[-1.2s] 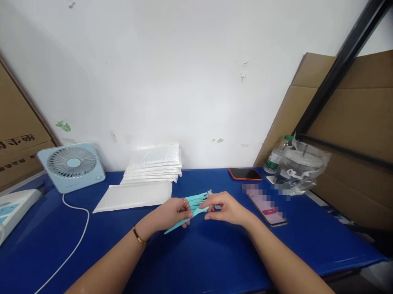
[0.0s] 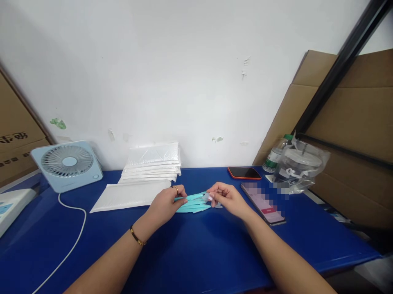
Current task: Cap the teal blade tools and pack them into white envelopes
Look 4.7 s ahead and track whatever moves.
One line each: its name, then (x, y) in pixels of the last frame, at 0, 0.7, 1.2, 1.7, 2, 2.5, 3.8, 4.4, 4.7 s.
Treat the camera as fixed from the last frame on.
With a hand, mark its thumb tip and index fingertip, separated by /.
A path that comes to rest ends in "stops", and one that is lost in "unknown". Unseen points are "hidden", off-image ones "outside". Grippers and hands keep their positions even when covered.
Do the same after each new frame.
teal blade tool: (190, 198) (195, 219) (192, 223) stops
clear plastic blade cap: (208, 198) (209, 220) (207, 225) stops
left hand: (186, 200)/(185, 201) (197, 223)/(196, 220) (189, 209)/(186, 215) (193, 210)/(190, 217) (193, 212)/(192, 217) (191, 212)/(187, 214) (186, 207)/(183, 211) (183, 207)/(182, 212) (186, 210)/(184, 216)
right hand: (210, 194)/(208, 194) (219, 200)/(218, 202) (221, 215)/(219, 212) (210, 216)/(209, 216) (210, 210)/(209, 211) (221, 208)/(220, 206) (216, 202)/(214, 205) (216, 207)/(214, 209) (212, 209)/(211, 213)

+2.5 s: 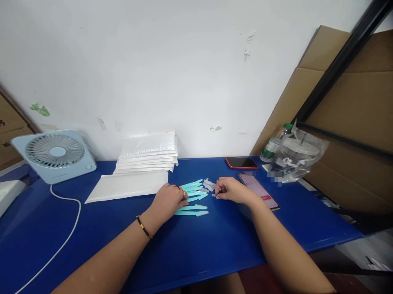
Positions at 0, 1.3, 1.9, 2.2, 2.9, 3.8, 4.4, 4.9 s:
left hand: (187, 201)/(184, 203) (182, 197)/(180, 200) (180, 197)/(179, 202) (183, 199)/(181, 205) (182, 196)/(179, 199) (184, 197)/(181, 201) (182, 193)/(180, 193) (182, 194)/(180, 196)
right hand: (218, 197)/(217, 195) (213, 191)/(211, 194) (213, 196)/(211, 198) (209, 197)/(207, 201) (212, 190)/(212, 193) (209, 195)/(208, 198) (217, 187)/(216, 187) (214, 190)/(213, 192)

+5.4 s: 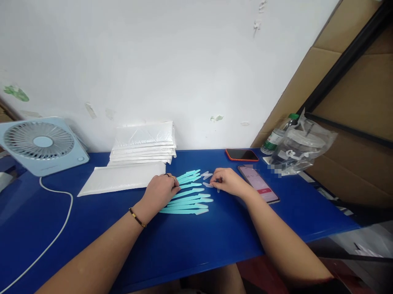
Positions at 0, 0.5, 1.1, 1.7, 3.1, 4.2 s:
left hand: (179, 187)/(177, 190) (180, 187)/(177, 191) (177, 189)/(173, 194) (182, 190)/(179, 193) (185, 185)/(180, 190) (186, 187)/(188, 178)

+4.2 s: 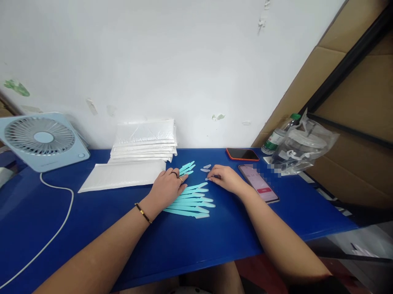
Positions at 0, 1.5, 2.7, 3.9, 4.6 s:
left hand: (186, 185)/(188, 176) (179, 184)/(181, 186) (185, 180)/(187, 178) (193, 191)/(194, 178) (193, 195)/(196, 180)
right hand: (210, 179)/(208, 179) (205, 182)/(203, 183) (211, 177)/(205, 178) (210, 173)/(207, 173) (207, 172)/(203, 172)

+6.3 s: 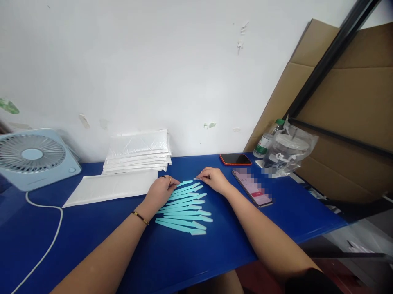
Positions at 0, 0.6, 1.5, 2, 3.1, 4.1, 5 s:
white padded envelope: (113, 187) (113, 187) (113, 187) (113, 187) (113, 187) (121, 183) (167, 192)
bunch of teal blade tools: (184, 209) (184, 209) (190, 247) (197, 212) (198, 194) (204, 187) (217, 174)
left hand: (176, 184)/(180, 185) (178, 185)/(182, 183) (181, 244)/(183, 238) (195, 214)/(193, 205) (203, 213)/(195, 214) (141, 182)/(143, 174) (177, 195)/(185, 176)
right hand: (202, 178)/(196, 178) (194, 184)/(189, 184) (199, 245)/(191, 236) (208, 196)/(197, 182) (186, 189)/(195, 187) (192, 178)/(191, 173) (218, 159)/(211, 163)

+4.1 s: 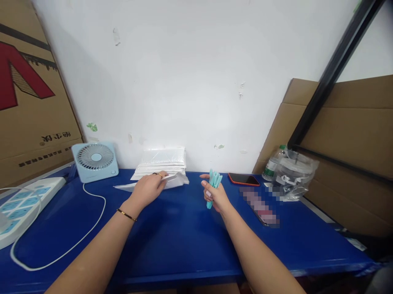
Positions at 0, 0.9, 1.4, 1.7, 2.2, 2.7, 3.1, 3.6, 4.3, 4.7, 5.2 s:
white padded envelope: (150, 183) (183, 194) (173, 202) (171, 203) (175, 203) (179, 208) (193, 228) (192, 230) (194, 220) (192, 214) (217, 179)
bunch of teal blade tools: (213, 189) (223, 182) (211, 185) (209, 190) hidden hidden hidden hidden hidden hidden hidden
left hand: (166, 182)/(167, 178) (191, 197)/(198, 183) (198, 194)/(197, 188) (194, 197)/(193, 191) (200, 220)/(203, 193) (197, 227)/(201, 202) (205, 213)/(217, 212) (181, 268)/(187, 235) (185, 250)/(185, 251) (185, 230)/(181, 238) (192, 198)/(192, 201)
right hand: (204, 182)/(203, 180) (225, 171)/(220, 174) (205, 179)/(202, 172) (222, 175)/(213, 169) (208, 178)/(205, 172) (213, 214)/(207, 207) (224, 257)/(223, 258) (200, 263)/(198, 238) (205, 255)/(204, 255) (196, 253)/(190, 240) (233, 181)/(234, 179)

